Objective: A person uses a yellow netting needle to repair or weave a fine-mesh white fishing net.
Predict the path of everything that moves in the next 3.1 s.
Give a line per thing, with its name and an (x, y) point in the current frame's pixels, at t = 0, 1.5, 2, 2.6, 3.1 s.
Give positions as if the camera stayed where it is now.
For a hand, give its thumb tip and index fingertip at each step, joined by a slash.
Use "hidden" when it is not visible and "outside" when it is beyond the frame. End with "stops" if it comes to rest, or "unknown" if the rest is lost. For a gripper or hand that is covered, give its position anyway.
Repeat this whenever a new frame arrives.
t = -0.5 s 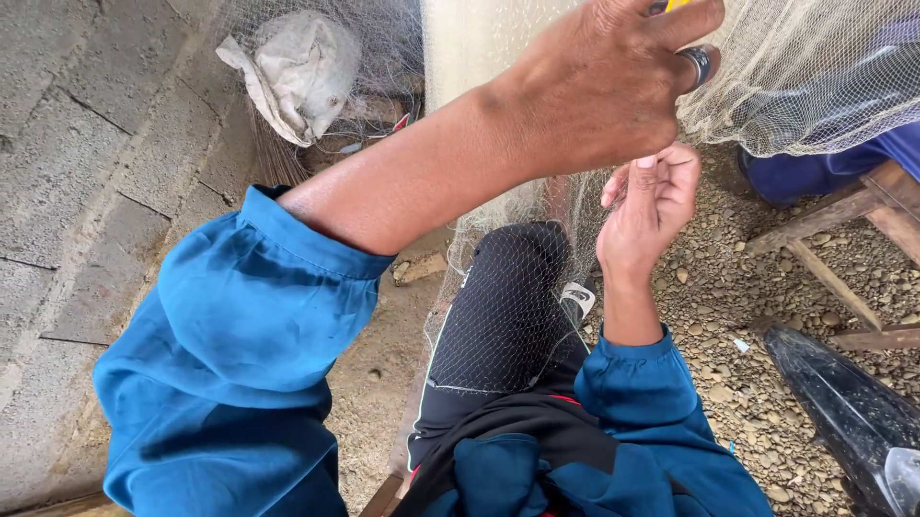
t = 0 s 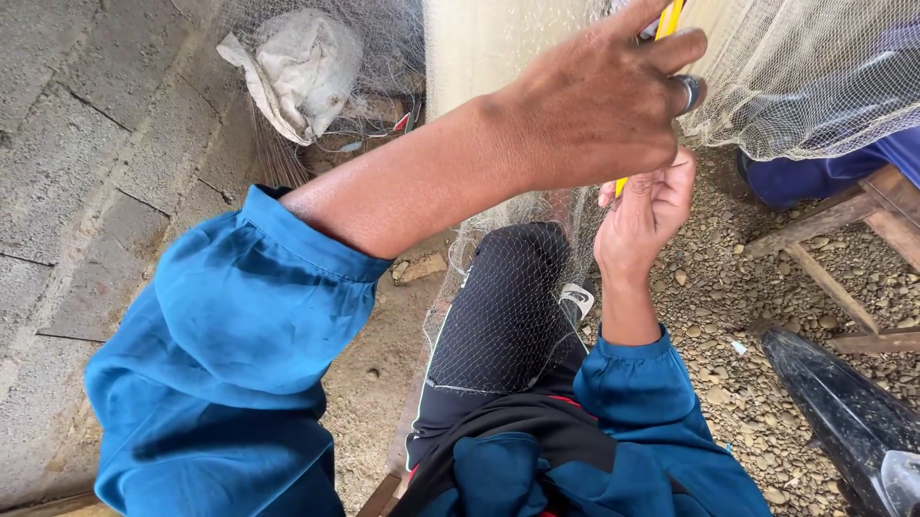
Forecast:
yellow netting needle: (666, 29) (518, 367) (424, 323) (585, 437) (624, 490)
white fine-mesh fishing net: (503, 43) (497, 116) (481, 119) (457, 138) (456, 147)
left hand: (636, 145)/(612, 152) (498, 350)/(524, 350) (414, 321)/(435, 313) (551, 422)/(583, 406) (579, 449)/(622, 449)
right hand: (642, 164)/(646, 163) (656, 153)/(650, 150) (596, 142)/(598, 147) (531, 195)/(544, 178) (532, 213)/(534, 199)

